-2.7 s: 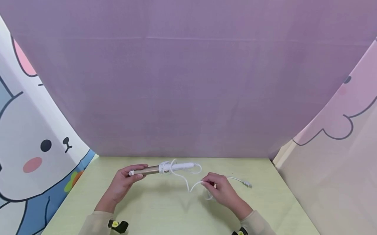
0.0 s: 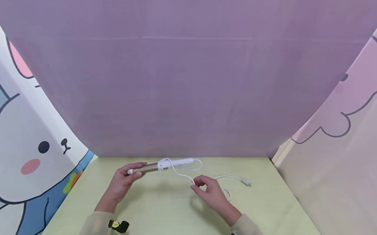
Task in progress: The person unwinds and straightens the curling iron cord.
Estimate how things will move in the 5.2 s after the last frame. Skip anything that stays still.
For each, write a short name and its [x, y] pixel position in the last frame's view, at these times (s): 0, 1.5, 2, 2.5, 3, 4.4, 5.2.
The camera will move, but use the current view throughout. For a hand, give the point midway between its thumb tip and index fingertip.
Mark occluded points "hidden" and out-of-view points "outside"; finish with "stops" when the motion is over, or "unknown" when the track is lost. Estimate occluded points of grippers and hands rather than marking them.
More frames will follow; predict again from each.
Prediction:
white and gold curling iron with cord: [161, 166] [164, 176] [157, 166] [150, 165] [145, 168] [128, 180] [119, 182]
left hand: [141, 170] [143, 177] [136, 170] [130, 170] [124, 173] [110, 183] [102, 185]
right hand: [191, 186] [211, 158] [210, 166] [214, 169] [217, 170] [221, 171] [216, 170]

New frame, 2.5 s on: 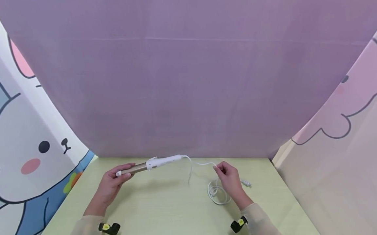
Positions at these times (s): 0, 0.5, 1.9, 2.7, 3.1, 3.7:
white and gold curling iron with cord: [150, 165] [145, 168] [129, 180] [119, 183] [114, 185] [115, 187]
left hand: [130, 170] [124, 173] [110, 183] [102, 185] [97, 187] [97, 191]
right hand: [214, 170] [217, 171] [221, 172] [217, 170] [211, 168] [204, 163]

